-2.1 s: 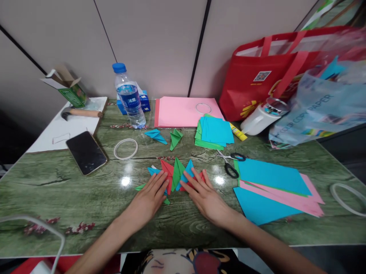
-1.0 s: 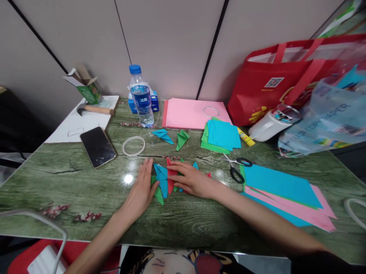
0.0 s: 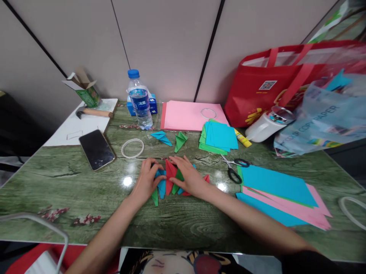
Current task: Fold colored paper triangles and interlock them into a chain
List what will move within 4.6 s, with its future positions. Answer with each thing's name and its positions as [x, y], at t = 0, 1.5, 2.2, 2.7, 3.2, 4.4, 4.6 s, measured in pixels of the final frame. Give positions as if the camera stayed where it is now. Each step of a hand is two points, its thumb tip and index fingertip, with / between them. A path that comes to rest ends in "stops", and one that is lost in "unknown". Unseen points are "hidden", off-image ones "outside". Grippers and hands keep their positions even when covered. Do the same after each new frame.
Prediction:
chain of folded red, green and blue paper triangles: [170, 177] [176, 178] [179, 178] [171, 184] [170, 192] [172, 199] [172, 200]
left hand: [164, 175]/[164, 170] [165, 174]/[164, 171] [179, 170]/[190, 167] [176, 173]/[178, 170] [169, 171]/[172, 171] [170, 176]/[168, 182] [168, 178]/[172, 181]
right hand: [171, 178]/[168, 159] [203, 171]/[207, 158] [199, 180]/[201, 166] [196, 172]/[207, 156] [183, 177]/[180, 173] [178, 194]/[176, 194] [179, 194]/[175, 194]

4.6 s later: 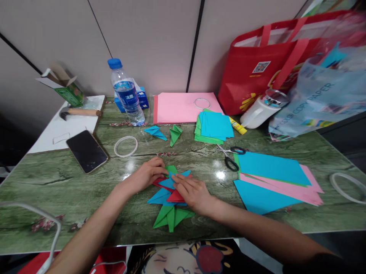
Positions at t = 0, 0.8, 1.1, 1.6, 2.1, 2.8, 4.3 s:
left hand: [165, 174]/[169, 176] [165, 177]/[168, 179] [165, 175]/[169, 178] [167, 175]/[169, 177] [168, 173]/[169, 175] [170, 173]/[168, 174] [151, 163]/[150, 163]

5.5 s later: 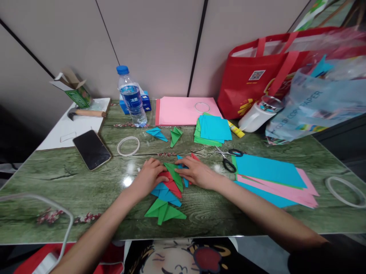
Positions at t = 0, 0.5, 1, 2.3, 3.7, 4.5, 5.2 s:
chain of folded red, green and blue paper triangles: [170, 188] [170, 185] [169, 184] [174, 183] [168, 197] stops
left hand: [168, 180]/[166, 173] [166, 178]/[164, 174] [166, 177]/[165, 175] [165, 168]/[167, 170] [162, 173]/[163, 177] [164, 173]/[160, 177] [160, 178]/[164, 181]
right hand: [180, 175]/[175, 172] [174, 172]/[168, 158] [175, 168]/[172, 154] [183, 177]/[179, 162] [180, 191]/[169, 186] [180, 191]/[169, 187] [178, 191]/[166, 184]

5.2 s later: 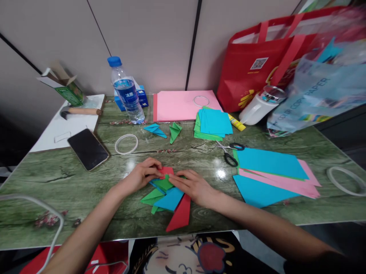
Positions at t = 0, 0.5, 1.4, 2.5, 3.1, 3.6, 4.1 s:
chain of folded red, green and blue paper triangles: [168, 195] [168, 190] [167, 187] [169, 191] [169, 195] stops
right hand: [180, 188]/[167, 181] [177, 184]/[169, 176] [176, 182]/[171, 174] [180, 182]/[171, 171] [182, 184]/[171, 181] stops

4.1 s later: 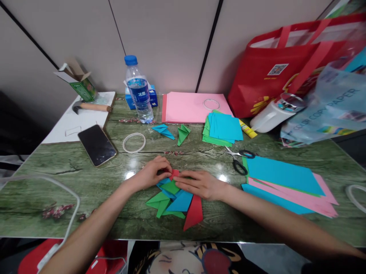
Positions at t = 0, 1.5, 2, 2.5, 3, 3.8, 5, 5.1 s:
chain of folded red, green and blue paper triangles: [176, 197] [175, 188] [174, 187] [177, 184] [179, 185] [179, 184] [180, 181] [180, 181]
left hand: [172, 174]/[171, 175] [170, 169]/[172, 170] [172, 170]/[172, 171] [174, 170]/[175, 171] [176, 176]/[179, 173] [176, 175]/[176, 171] stops
right hand: [189, 188]/[177, 186] [185, 182]/[180, 174] [196, 182]/[187, 168] [195, 171]/[196, 186] [200, 200]/[202, 207] [191, 185]/[180, 172] [202, 160]/[206, 150] [200, 161]/[203, 154]

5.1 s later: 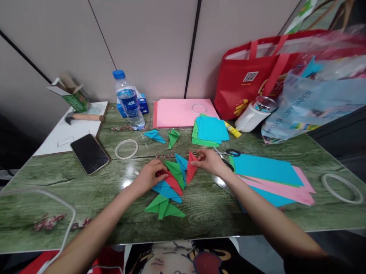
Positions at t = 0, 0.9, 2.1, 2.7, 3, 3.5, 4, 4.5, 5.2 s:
chain of folded red, green and blue paper triangles: [172, 183] [171, 185] [170, 190] [171, 191] [172, 192] [171, 192] [173, 192] [179, 190] [179, 190]
small white tape roll: [126, 149] [126, 149] [126, 149] [126, 149] [126, 149] [126, 149] [126, 149] [127, 150] [163, 157]
left hand: [167, 175]/[167, 174] [165, 171]/[166, 172] [163, 172]/[164, 173] [161, 180]/[165, 180] [162, 181]/[163, 182] [161, 178]/[165, 179] [161, 178]/[165, 179] [118, 159]/[128, 150] [161, 165]/[159, 142]
right hand: [190, 163]/[193, 156] [181, 172]/[183, 155] [177, 197]/[170, 185] [175, 190]/[170, 184] [170, 178]/[167, 177] [172, 178]/[173, 176] [175, 177]/[176, 175] [208, 157]/[206, 155] [229, 161]/[220, 152]

